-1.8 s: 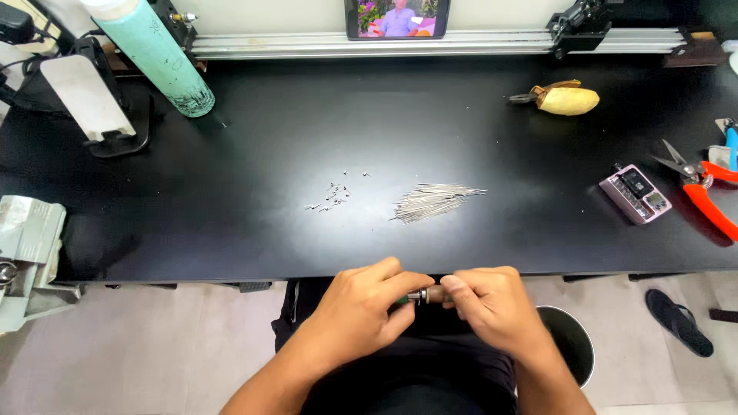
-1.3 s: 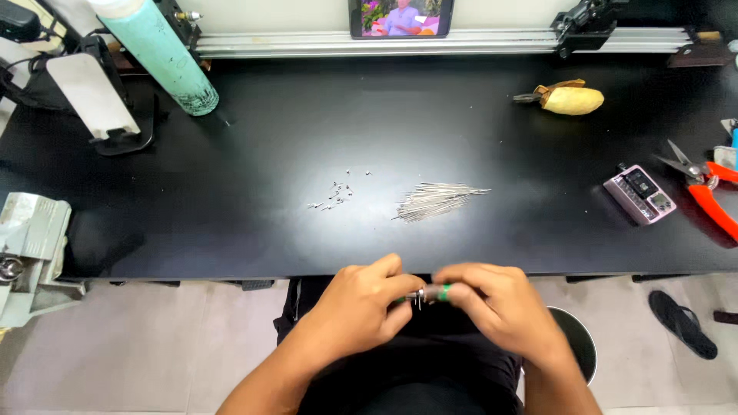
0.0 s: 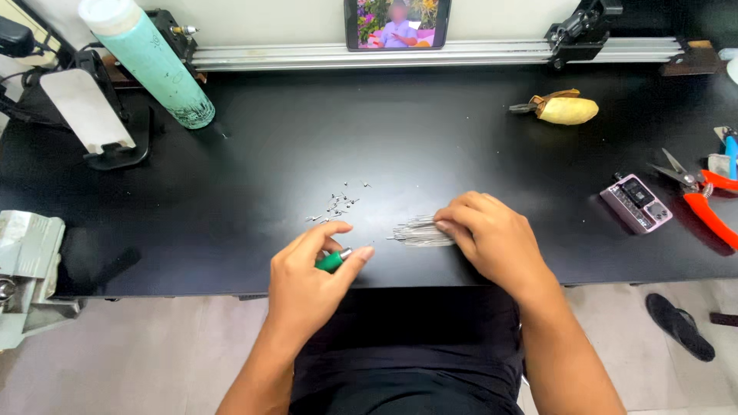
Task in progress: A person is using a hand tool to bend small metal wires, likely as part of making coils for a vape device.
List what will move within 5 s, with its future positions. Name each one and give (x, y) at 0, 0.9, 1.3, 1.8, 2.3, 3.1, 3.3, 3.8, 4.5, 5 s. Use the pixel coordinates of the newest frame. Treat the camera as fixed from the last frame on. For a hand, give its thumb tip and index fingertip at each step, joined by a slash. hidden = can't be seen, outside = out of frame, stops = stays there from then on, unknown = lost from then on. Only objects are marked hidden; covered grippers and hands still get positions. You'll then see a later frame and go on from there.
green coiling tool with metal rod: (333, 261) (382, 293) (403, 320) (401, 315) (398, 308) (404, 312) (409, 314) (409, 313) (378, 281) (338, 270)
green winding cap with metal head: hidden hidden hidden (466, 275) (449, 302) (436, 310) (443, 311) (440, 311) (486, 262) hidden
thin metal wire: hidden hidden (434, 317) (425, 304) (418, 296) (422, 329) (426, 312) (421, 316) hidden hidden
left hand: (366, 250)/(347, 227) (403, 291)/(408, 283) (421, 325)/(434, 310) (418, 328)/(435, 308) (413, 318)/(419, 292) (407, 317)/(422, 299) (405, 312)/(430, 291) (405, 315)/(423, 305) (394, 298)/(397, 241) (367, 258)/(362, 240)
right hand: (442, 224)/(440, 222) (449, 260)/(446, 258) (449, 292)/(443, 292) (459, 296)/(448, 258) (459, 319)/(455, 313) (445, 325)/(439, 314) (459, 291)/(459, 323) (451, 309)/(439, 312) (471, 273)/(463, 243) (447, 233)/(446, 233)

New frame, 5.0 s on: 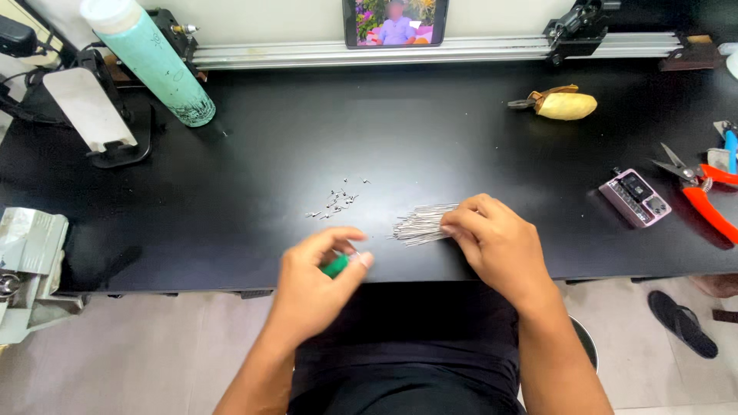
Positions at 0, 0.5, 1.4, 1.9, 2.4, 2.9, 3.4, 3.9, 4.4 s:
green coiling tool with metal rod: (337, 265) (385, 298) (399, 312) (395, 296) (408, 304) (403, 307) (405, 308) (397, 302) (310, 236)
green winding cap with metal head: hidden hidden (472, 266) (446, 291) (444, 303) (440, 305) (438, 304) (437, 298) hidden
thin metal wire: hidden hidden (428, 292) (409, 267) (426, 287) (420, 302) (421, 309) (415, 304) (348, 219)
left hand: (365, 254)/(360, 236) (411, 297)/(416, 287) (417, 324)/(432, 307) (410, 306)/(413, 284) (415, 314)/(413, 285) (408, 309)/(425, 272) (404, 307)/(424, 284) (404, 311)/(417, 265) (342, 236)/(322, 212)
right hand: (445, 229)/(444, 229) (456, 229)/(451, 227) (453, 276)/(444, 268) (452, 301)/(448, 291) (449, 294)/(448, 306) (444, 300)/(440, 301) (448, 286)/(438, 309) (447, 294)/(441, 310) (449, 242)/(446, 232)

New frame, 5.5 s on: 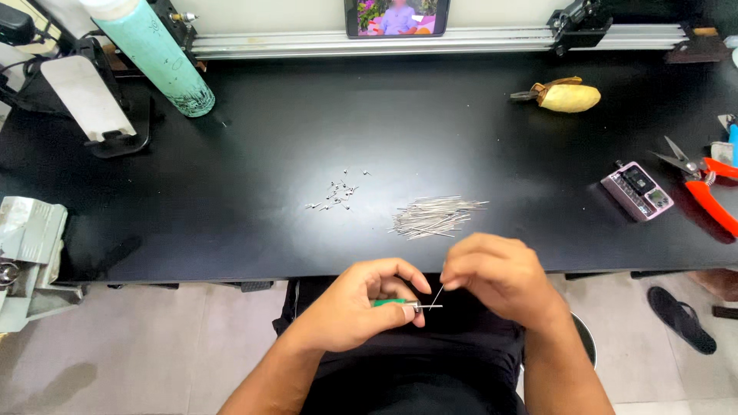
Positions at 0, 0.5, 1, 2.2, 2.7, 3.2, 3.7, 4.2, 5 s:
green coiling tool with metal rod: (395, 303) (396, 308) (393, 296) (408, 305) (405, 302) (360, 256) (356, 274) (399, 297) (395, 294)
green winding cap with metal head: hidden hidden (443, 291) (436, 302) (436, 301) (486, 245) hidden hidden (454, 288)
thin metal wire: (436, 297) (427, 289) (413, 283) (417, 313) (422, 301) hidden hidden hidden hidden
thin metal wire: hidden hidden hidden hidden hidden hidden hidden (436, 289) (409, 264)
left hand: (414, 307)/(426, 294) (420, 320)/(430, 306) (410, 305)/(413, 283) (403, 300)/(416, 291) (406, 305)/(428, 286) (380, 269)/(376, 217) (382, 265)/(381, 245) (416, 302)/(428, 288) (410, 304)/(415, 279)
right hand: (455, 260)/(450, 272) (444, 287)/(440, 279) (455, 302)/(449, 297) (445, 306)/(434, 289) (441, 305)/(435, 305) (470, 257)/(460, 225) (446, 215)/(448, 220) (456, 255)/(451, 265) (454, 298)/(451, 286)

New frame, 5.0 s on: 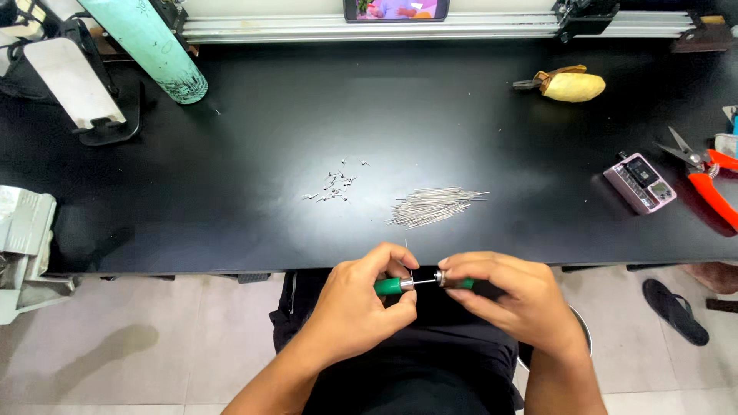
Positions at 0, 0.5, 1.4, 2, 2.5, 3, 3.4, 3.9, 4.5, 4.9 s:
green coiling tool with metal rod: (393, 286) (399, 294) (402, 295) (405, 297) (343, 235) (362, 271) (409, 301) (395, 286) (398, 296) (414, 296)
green winding cap with metal head: (453, 280) (439, 294) (437, 295) (438, 297) (496, 214) (487, 231) (479, 246) (469, 266) (437, 296) (446, 295)
thin metal wire: (408, 256) (426, 313) (418, 303) (423, 297) (390, 240) (361, 190) stops
thin metal wire: hidden hidden hidden hidden hidden hidden (441, 297) (422, 251) (425, 274) (424, 283)
left hand: (408, 296)/(413, 271) (413, 306)/(423, 285) (403, 296)/(421, 280) (409, 301)/(427, 267) (367, 249)/(361, 200) (388, 261)/(390, 246) (428, 306)/(435, 291) (415, 297)/(427, 281) (415, 303)/(425, 285) (416, 300)/(429, 275)
right hand: (453, 291)/(450, 278) (449, 305)/(443, 302) (438, 308)/(431, 287) (444, 277)/(457, 313) (475, 230)/(469, 204) (454, 205)/(450, 208) (444, 285)/(452, 285) (466, 278)/(449, 249) (461, 304)/(448, 308) (460, 271)/(460, 307)

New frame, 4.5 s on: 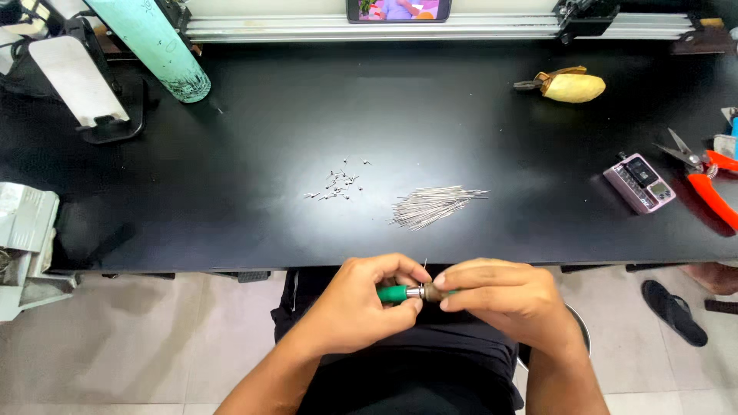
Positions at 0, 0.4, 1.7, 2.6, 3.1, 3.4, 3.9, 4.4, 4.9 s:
green coiling tool with metal rod: (398, 294) (414, 294) (405, 288) (356, 265) (399, 295) (398, 298) (396, 279) (401, 289) (403, 289)
green winding cap with metal head: (437, 293) (445, 293) (438, 290) hidden hidden hidden (456, 273) (443, 287) (437, 289)
thin metal wire: (424, 272) (424, 281) (422, 290) hidden hidden hidden hidden hidden hidden
thin metal wire: hidden hidden hidden hidden (435, 283) (435, 281) (410, 251) (425, 310) (419, 304)
left hand: (415, 300)/(424, 282) (416, 297)/(429, 273) (404, 292)/(426, 256) (383, 256)/(384, 237) (423, 303)/(432, 283) (421, 306)/(436, 292) (411, 289)/(414, 267) (414, 302)/(418, 282) (402, 295)/(418, 275)
right hand: (460, 301)/(447, 306) (460, 269)/(459, 305) (445, 271)/(441, 308) (450, 204)/(447, 204) (457, 251)/(451, 261) (453, 258)/(448, 265) (454, 287)/(453, 274) (447, 295)/(441, 292) (441, 303)/(434, 288)

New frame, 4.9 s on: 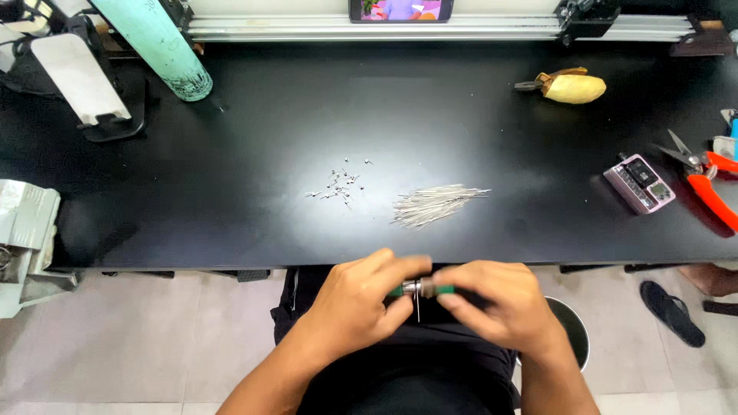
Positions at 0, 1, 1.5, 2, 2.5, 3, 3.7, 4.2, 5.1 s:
green coiling tool with metal rod: (402, 288) (409, 293) (371, 254) (349, 261) (389, 278) (404, 291) (397, 279) (404, 289) (408, 295)
green winding cap with metal head: (437, 288) (442, 294) (486, 228) hidden hidden hidden (460, 273) (444, 289) (440, 295)
thin metal wire: hidden hidden hidden hidden (448, 217) (438, 287) (415, 247) (428, 311) (422, 300)
left hand: (402, 294)/(418, 274) (411, 298)/(431, 264) (390, 267)/(391, 211) (379, 253)/(375, 232) (413, 280)/(422, 270) (425, 296)/(434, 281) (413, 289)/(419, 270) (417, 300)/(423, 282) (407, 293)/(422, 280)
right hand: (440, 302)/(434, 287) (449, 273)/(460, 309) (471, 240)/(464, 207) (450, 202)/(451, 205) (464, 210)/(456, 215) (453, 267)/(440, 264) (459, 284)/(454, 265) (452, 298)/(444, 291) (440, 307)/(432, 288)

